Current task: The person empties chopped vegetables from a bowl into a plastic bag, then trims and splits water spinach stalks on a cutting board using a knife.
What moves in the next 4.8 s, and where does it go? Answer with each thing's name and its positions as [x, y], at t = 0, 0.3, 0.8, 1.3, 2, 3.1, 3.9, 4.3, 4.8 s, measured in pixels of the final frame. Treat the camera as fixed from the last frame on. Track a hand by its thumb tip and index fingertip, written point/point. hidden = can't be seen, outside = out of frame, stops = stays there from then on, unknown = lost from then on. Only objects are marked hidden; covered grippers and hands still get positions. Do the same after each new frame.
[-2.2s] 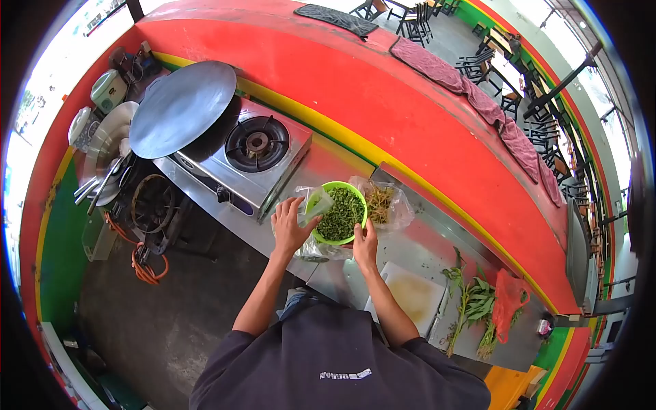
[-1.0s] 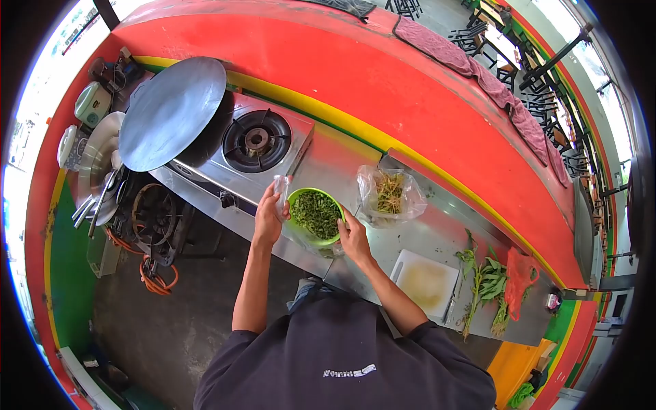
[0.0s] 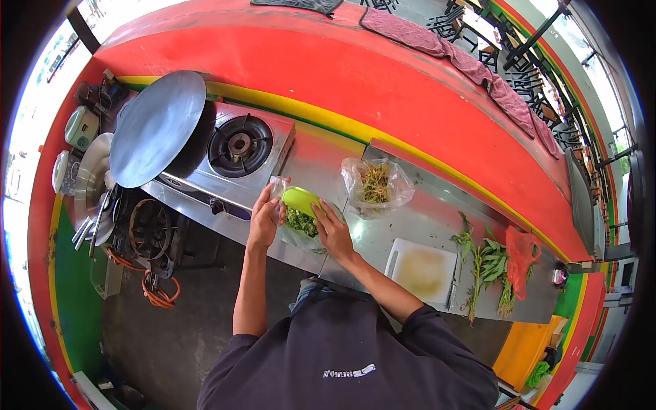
lime green plastic bowl: [303, 203] [301, 208] [297, 214] [297, 213] [302, 211] [310, 227] [308, 205] [325, 197] [342, 191]
left hand: [275, 201]/[279, 179] [292, 205]/[279, 179] [297, 217]/[273, 183] [294, 212]/[275, 186] [268, 204]/[266, 187] [268, 204]/[275, 190] [260, 201]/[266, 185] [271, 206]/[276, 191] [278, 201]/[285, 190]
right hand: [318, 222]/[313, 204] [316, 235]/[306, 212] [330, 222]/[329, 209] [316, 233]/[317, 197] [332, 229]/[327, 198] [341, 239]/[330, 214] [341, 224]/[335, 193] [353, 215]/[353, 187] [360, 210]/[370, 185]

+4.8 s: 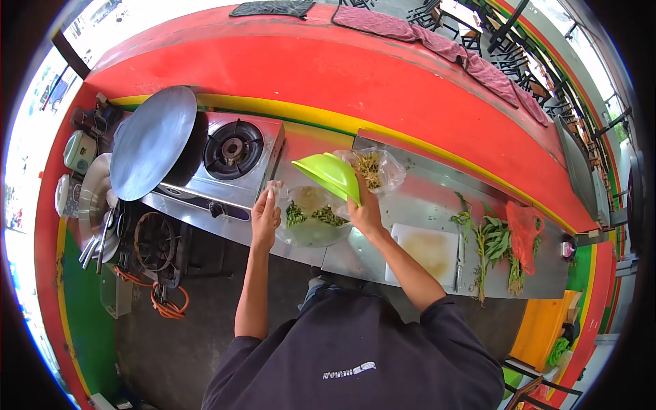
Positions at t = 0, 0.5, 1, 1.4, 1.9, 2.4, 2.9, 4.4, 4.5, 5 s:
lime green plastic bowl: [330, 176] [340, 186] [382, 170] [423, 198] [443, 225] [439, 206] [440, 199] stops
steel kitchen knife: [460, 257] [460, 257] [460, 257] [460, 257] [460, 257] [460, 257] [460, 253] [554, 249] [556, 244] [477, 228]
leafy water spinach stalk: [480, 251] [480, 251] [480, 251] [480, 251] [480, 251] [480, 251] [480, 251] [513, 216] [512, 206] [410, 242]
left hand: [270, 192]/[277, 182] [271, 198]/[280, 186] [269, 197]/[273, 190] [311, 199]/[303, 195] [432, 227]/[428, 216] [433, 212]/[425, 204] [434, 237]/[428, 233] [543, 257]/[539, 246] [546, 254]/[544, 242] [452, 258]/[448, 256]
right hand: [350, 193]/[356, 168] [358, 203]/[365, 185] [394, 193]/[395, 181] [426, 219]/[421, 215] [449, 244]/[444, 241] [453, 220]/[449, 221] [463, 276]/[469, 272] [544, 278]/[545, 278] [546, 274]/[547, 272] [480, 262]/[483, 259]

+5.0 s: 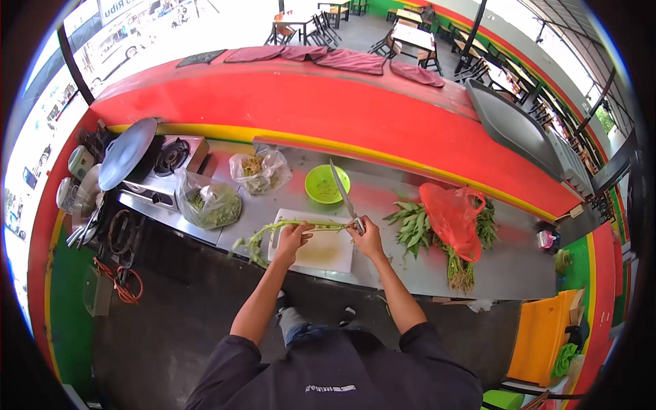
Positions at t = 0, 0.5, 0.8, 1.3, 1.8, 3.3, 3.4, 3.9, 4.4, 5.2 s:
steel kitchen knife: [345, 196] [338, 225] [340, 246] [340, 263] [328, 255] [330, 242] [335, 247] [364, 247] [372, 251] [338, 246]
leafy water spinach stalk: [290, 222] [291, 234] [288, 245] [285, 245] [276, 240] [284, 249] [283, 248] [281, 201] [295, 224] [297, 220]
brown spinach root end: hidden hidden hidden hidden hidden [341, 236] [341, 236] [341, 236] [341, 236] [314, 232]
left hand: [305, 220]/[307, 223] [319, 239]/[320, 229] [320, 247]/[321, 244] [315, 239]/[317, 234] [297, 229]/[299, 225] [316, 245]/[318, 239] [316, 243]/[318, 238] [316, 199]/[321, 196] [318, 263]/[320, 259] [310, 239]/[310, 234]
right hand: [348, 228]/[354, 226] [340, 244]/[348, 240] [343, 269]/[344, 269] [342, 288]/[344, 280] [339, 274]/[340, 272] [333, 262]/[335, 257] [336, 267]/[339, 264] [357, 268]/[355, 269] [365, 272]/[361, 275] [337, 268]/[335, 273]

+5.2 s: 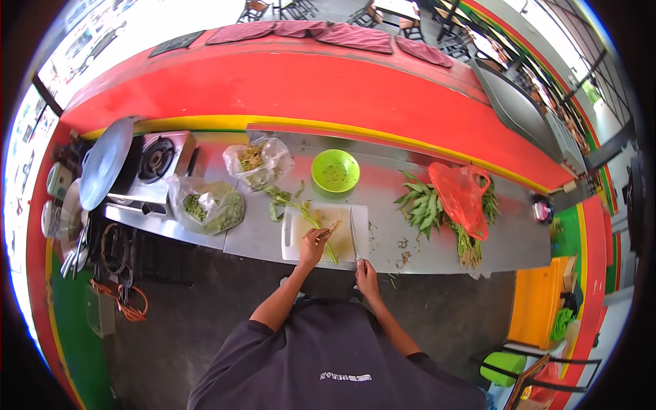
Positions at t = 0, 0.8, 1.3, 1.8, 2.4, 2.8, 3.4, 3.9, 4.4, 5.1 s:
clear plastic bag of root scraps: [257, 162] [257, 162] [254, 161] [254, 162] [251, 144] [248, 149] [244, 144] stops
steel kitchen knife: [355, 236] [287, 180] [273, 129] [262, 131] [278, 115] [291, 117] [324, 230] [327, 229] [324, 231] [330, 247]
brown spinach root end: [332, 228] [246, 189] hidden hidden hidden hidden hidden hidden hidden hidden
left hand: [329, 235]/[328, 229] [244, 203]/[242, 199] [251, 158]/[247, 156] [234, 147]/[234, 152] [224, 130]/[223, 140] [211, 138]/[205, 138] [291, 260]/[293, 258] [300, 273]/[300, 271] [321, 260]/[321, 254] [310, 265]/[305, 259]
right hand: [359, 261]/[356, 265] [279, 208]/[281, 216] [275, 153]/[274, 149] [272, 150]/[273, 147] [281, 137]/[280, 132] [292, 145]/[291, 141] [323, 245]/[329, 244] [325, 252]/[331, 258] [321, 257]/[325, 259] [331, 269]/[335, 271]

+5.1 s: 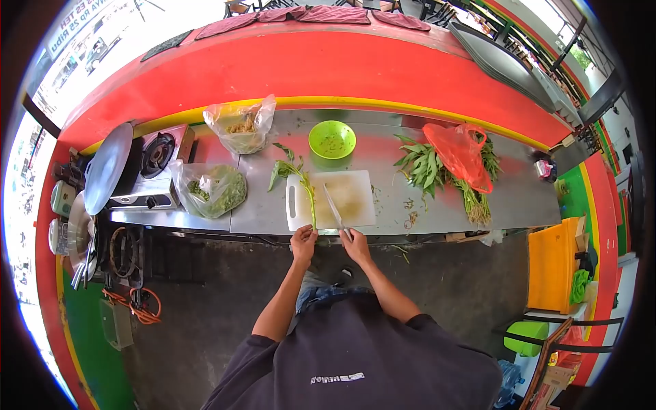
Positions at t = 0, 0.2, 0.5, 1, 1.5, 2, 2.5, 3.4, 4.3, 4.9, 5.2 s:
steel kitchen knife: [335, 210] [348, 204] [336, 199] [344, 192] [350, 196] [341, 190] [280, 137] [339, 169] [353, 216] [360, 203] [358, 208]
left hand: [316, 231]/[311, 227] [315, 227]/[310, 221] [316, 223]/[310, 212] [337, 217]/[338, 209] [326, 188]/[326, 181] [307, 170]/[307, 169] [239, 124]/[237, 123] [319, 202]/[321, 191] [333, 216]/[335, 214] [325, 211]/[326, 210] [345, 209]/[346, 207]
right hand: [339, 233]/[343, 236] [342, 230]/[350, 230] [339, 224]/[345, 222] [349, 212]/[356, 214] [352, 217]/[356, 224] [343, 212]/[345, 216] [284, 158]/[287, 162] [339, 188]/[341, 184] [363, 241]/[364, 235] [369, 226]/[370, 221] [366, 231]/[367, 226]

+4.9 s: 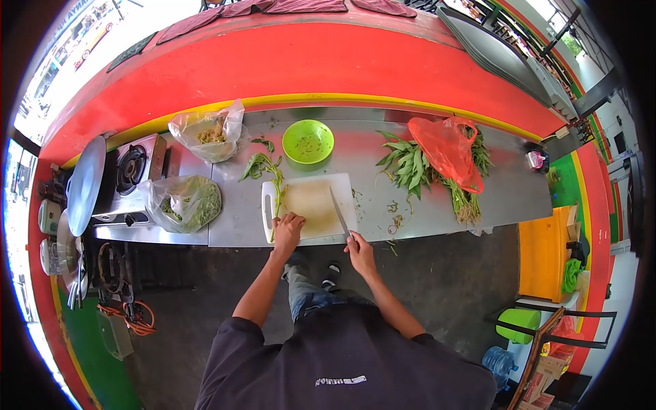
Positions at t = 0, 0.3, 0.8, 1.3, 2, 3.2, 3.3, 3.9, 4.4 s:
short green stem piece: [306, 221] [326, 215] [327, 217] [327, 218] [326, 219] stops
left hand: [303, 222]/[304, 221] [323, 219]/[325, 216] stops
right hand: [349, 238]/[350, 231] [346, 243]/[347, 236] [344, 247]/[345, 241] [341, 242]/[342, 234] [337, 236]/[338, 228] [333, 229]/[335, 221] stops

